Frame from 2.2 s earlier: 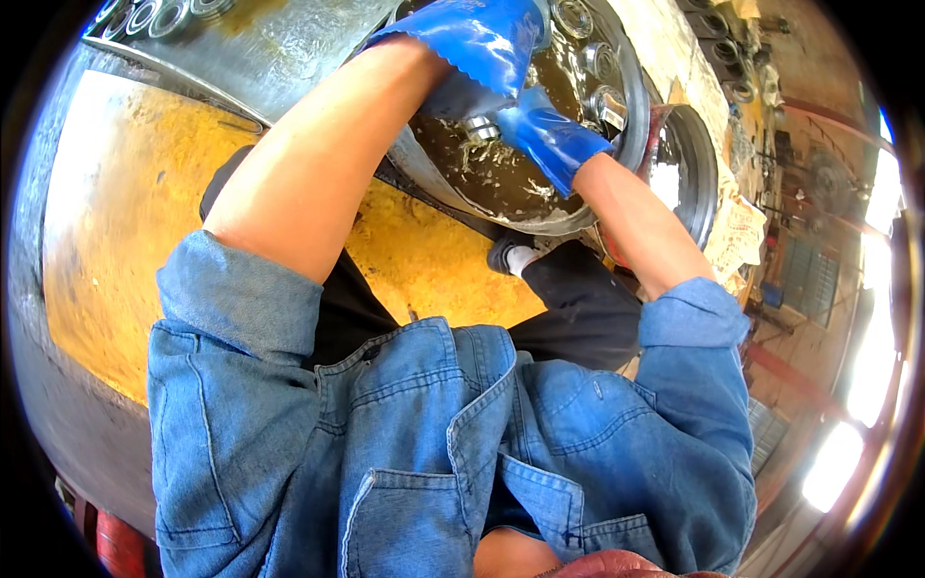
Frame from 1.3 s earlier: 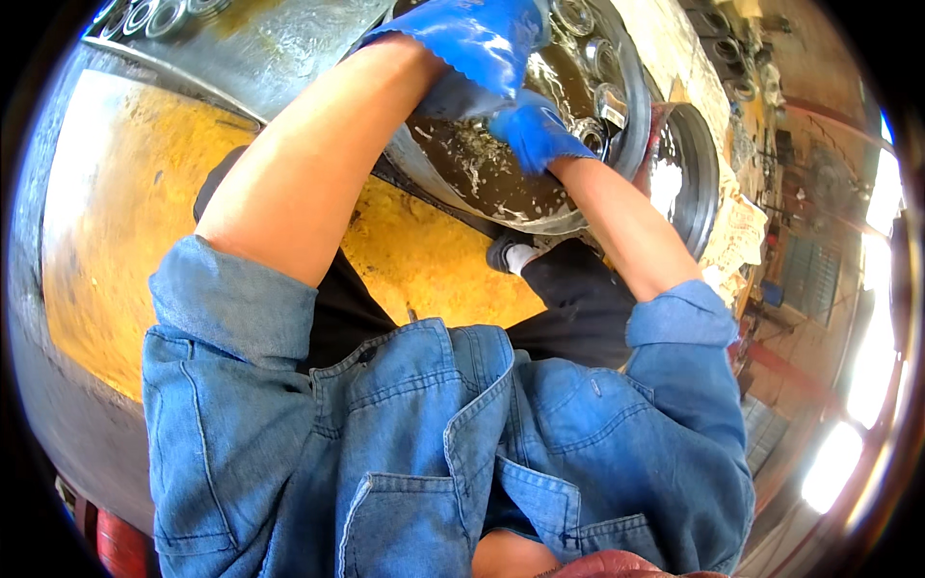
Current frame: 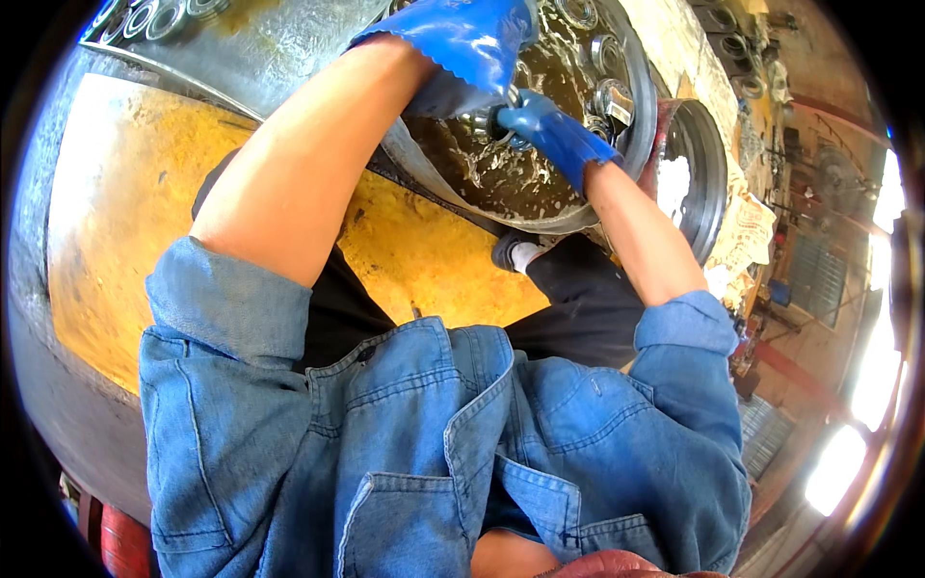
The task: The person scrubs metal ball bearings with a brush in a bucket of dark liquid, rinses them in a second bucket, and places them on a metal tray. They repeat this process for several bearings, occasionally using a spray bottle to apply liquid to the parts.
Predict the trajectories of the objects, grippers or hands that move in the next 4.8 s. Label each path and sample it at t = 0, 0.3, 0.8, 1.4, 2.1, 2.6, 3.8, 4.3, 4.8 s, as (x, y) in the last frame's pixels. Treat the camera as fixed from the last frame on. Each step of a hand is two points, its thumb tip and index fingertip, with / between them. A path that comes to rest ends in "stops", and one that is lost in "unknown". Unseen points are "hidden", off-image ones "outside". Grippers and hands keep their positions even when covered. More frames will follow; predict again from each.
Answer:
large steel roller bearing: (493, 118) (509, 110) (553, 111) (550, 108) (539, 121) (513, 130) (495, 114) (468, 102) (449, 100)
paintbrush with red-tipped black handle: (617, 108) (617, 108) (617, 108) (617, 108) (617, 108) (617, 108) (611, 117) (602, 114) (537, 120)
left hand: (491, 38)/(501, 29) (463, 58)/(477, 40) (508, 120)/(520, 99) (496, 112)/(504, 94) (534, 96)/(536, 100) (471, 129)/(484, 106) (451, 114)/(452, 109) (437, 103)/(430, 99) (427, 102)/(425, 97)
right hand: (498, 119)/(500, 113) (519, 127)/(520, 107) (574, 135)/(556, 121) (568, 126)/(565, 127) (563, 132)/(551, 139) (564, 137)/(542, 139) (596, 128)/(618, 135) (594, 146)/(600, 143) (554, 148)/(553, 145)

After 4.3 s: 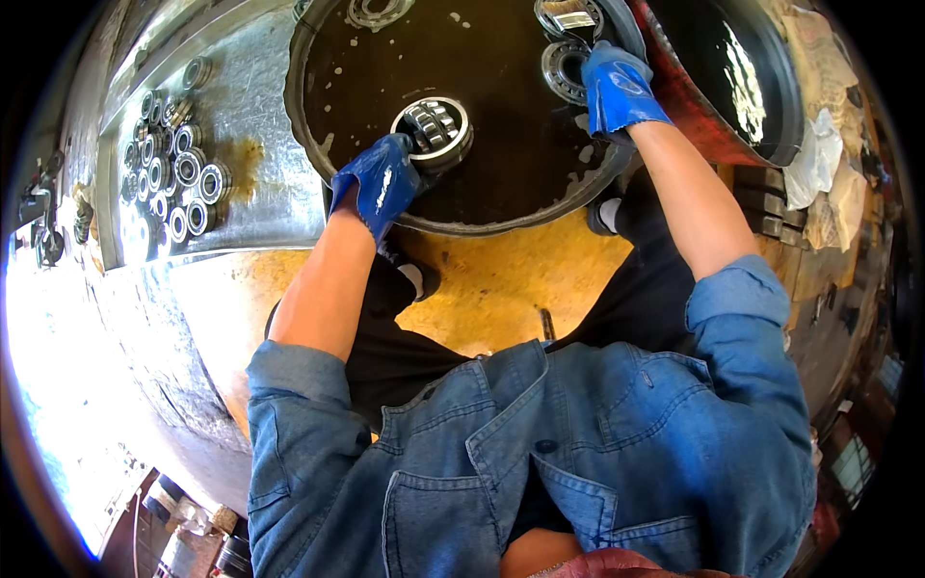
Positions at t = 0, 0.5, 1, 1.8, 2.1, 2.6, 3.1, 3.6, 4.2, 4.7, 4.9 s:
paintbrush with red-tipped black handle: (580, 32) (518, 93) (496, 114) (484, 111) (498, 112) (505, 113) (498, 125) (511, 109) (500, 119) (540, 73) (556, 57)
left hand: (404, 157)/(401, 155) (408, 153)/(407, 148) (417, 156)/(408, 155) (405, 163)/(408, 149) (412, 168)/(413, 154) (422, 168)/(419, 148) (392, 161)/(404, 146) (422, 136)/(430, 108) (421, 129)/(429, 109) (404, 158)/(398, 149) (412, 158)/(404, 146)
right hand: (597, 70)/(603, 61) (549, 107)/(548, 104) (520, 133)/(521, 138) (520, 120)/(517, 118) (519, 126)/(518, 129) (520, 127)/(517, 125) (517, 120)/(510, 123) (531, 123)/(523, 124) (524, 133)/(526, 134) (595, 52)/(598, 50) (609, 55)/(616, 45)

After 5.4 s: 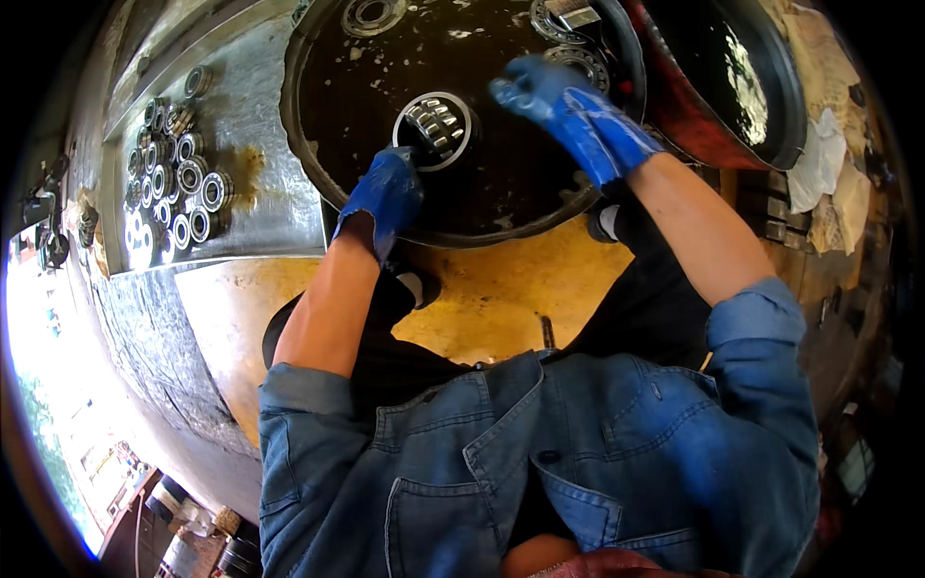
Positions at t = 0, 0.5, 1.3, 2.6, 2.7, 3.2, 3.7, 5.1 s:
large steel roller bearing: (432, 131) (454, 110) (447, 96) (469, 88) (483, 116) (484, 126) (433, 130) (423, 136)
paintbrush with red-tipped black handle: (584, 26) (584, 26) (584, 26) (584, 26) (584, 26) (584, 26) (588, 23) (491, 116)
left hand: (410, 175)/(421, 166) (439, 120)/(448, 105) (432, 107)/(423, 80) (449, 115)/(448, 94) (460, 139)/(463, 118) (443, 171)/(452, 162) (410, 156)/(418, 161) (412, 164)/(411, 164)
right hand: (508, 91)/(522, 68) (476, 97)/(471, 67) (472, 88)/(469, 52) (498, 86)/(495, 51) (501, 93)/(506, 75) (503, 86)/(525, 92) (601, 45)/(614, 25) (520, 127)/(498, 114)

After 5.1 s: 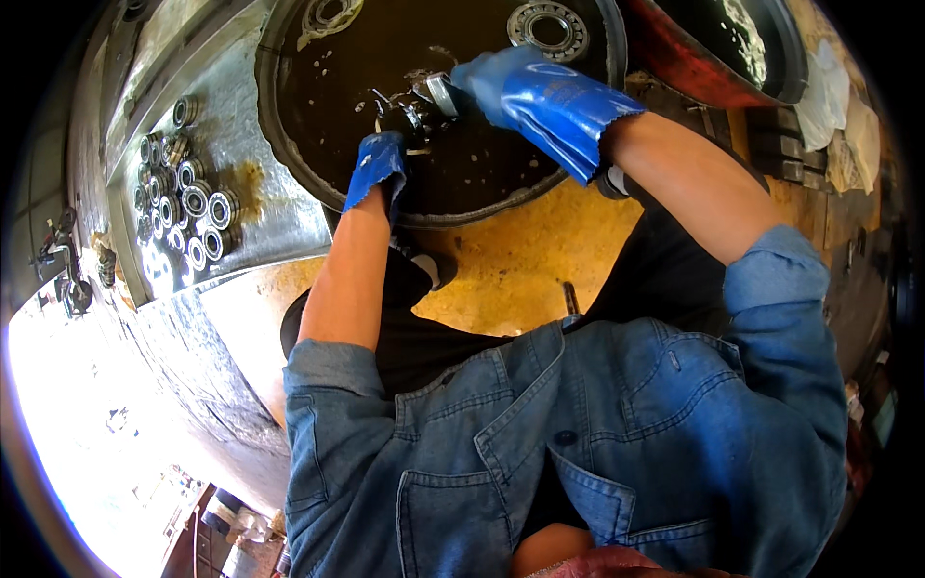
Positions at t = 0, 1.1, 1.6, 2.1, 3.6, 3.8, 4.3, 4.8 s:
paintbrush with red-tipped black handle: (445, 92) (443, 92) (442, 126) (447, 79) (442, 127) (454, 90) (459, 60) (470, 76)
left hand: (397, 154)/(397, 154) (386, 166)/(388, 159) (399, 152)/(400, 149) (399, 157)/(400, 151) (386, 161)/(391, 146) (396, 164)/(399, 151) (399, 158)/(407, 140) (414, 155)/(415, 141)
right hand: (492, 96)/(468, 88) (484, 84)/(455, 75) (517, 135)/(480, 119) (499, 83)/(471, 72) (496, 138)/(470, 126) (506, 85)/(480, 73) (496, 69)/(479, 57) (508, 68)/(504, 60)

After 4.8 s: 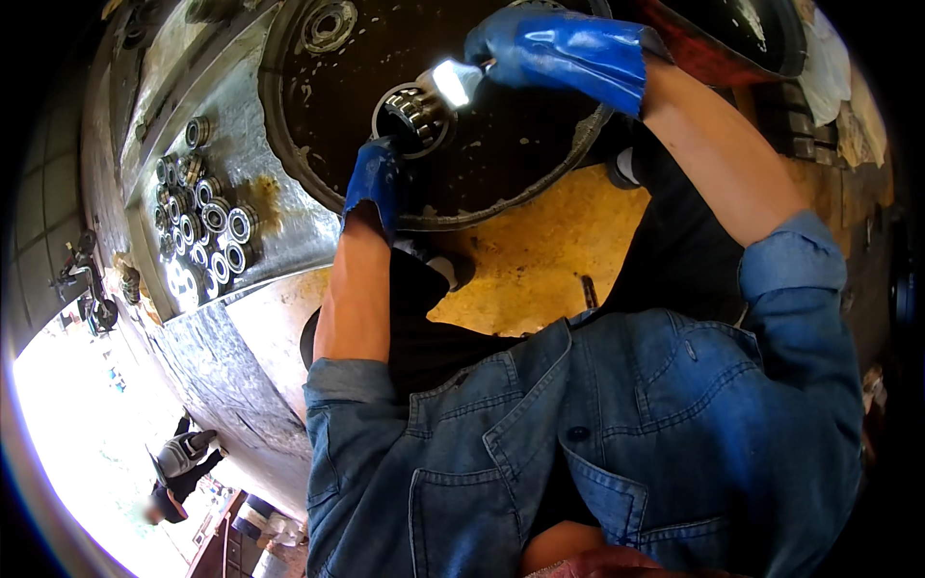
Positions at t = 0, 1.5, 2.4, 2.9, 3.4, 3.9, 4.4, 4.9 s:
large steel roller bearing: (412, 121) (405, 110) (424, 116) (408, 80) (437, 113) (429, 104) (412, 95) (402, 76)
paintbrush with red-tipped black handle: (458, 81) outside stops
left hand: (420, 160)/(420, 146) (424, 143)/(412, 121) (397, 143)/(413, 139) (392, 100)/(403, 91) (417, 130)/(426, 131) (424, 122)/(424, 102) (391, 98)/(384, 77) (391, 94)/(359, 61)
right hand: (502, 68)/(498, 60) outside (430, 99)/(432, 79) (429, 84)/(423, 47) (433, 74)/(445, 60) (439, 90)/(439, 61) (423, 86)/(418, 49) (428, 72)/(414, 21)

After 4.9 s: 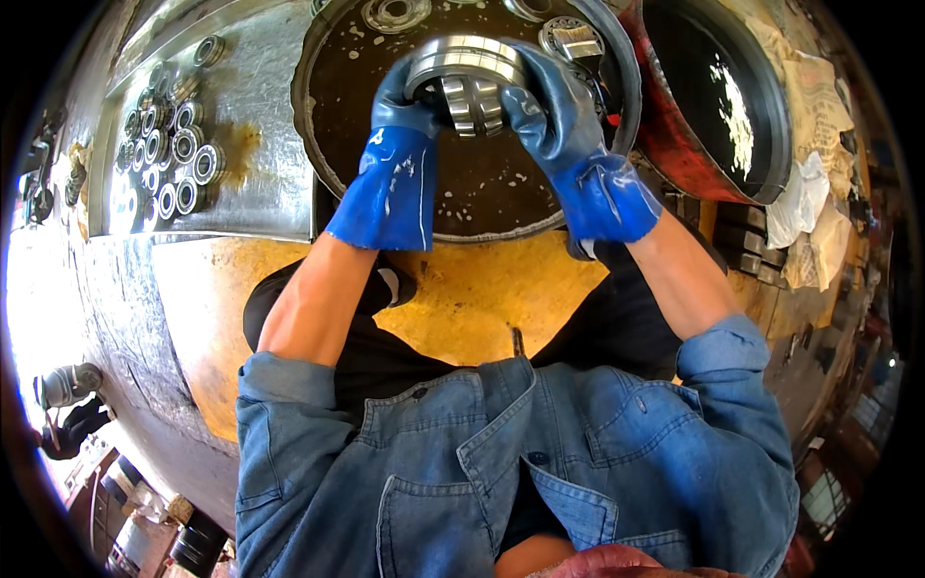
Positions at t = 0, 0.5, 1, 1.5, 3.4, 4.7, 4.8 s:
large steel roller bearing: (465, 85) (463, 84) (467, 98) (474, 112) (468, 99) (432, 142) (438, 144)
left hand: (439, 96)/(428, 53) (429, 92)/(434, 57) (443, 111)/(447, 85) (456, 111)/(463, 101) (458, 103)/(463, 101) (335, 78)/(341, 66) (338, 73)/(348, 63)
right hand: (499, 94)/(510, 47) (497, 93)/(513, 40) (499, 92)/(509, 63) (499, 104)/(510, 81) (498, 97)/(496, 97) (420, 140)/(439, 128) (422, 142)/(442, 128)

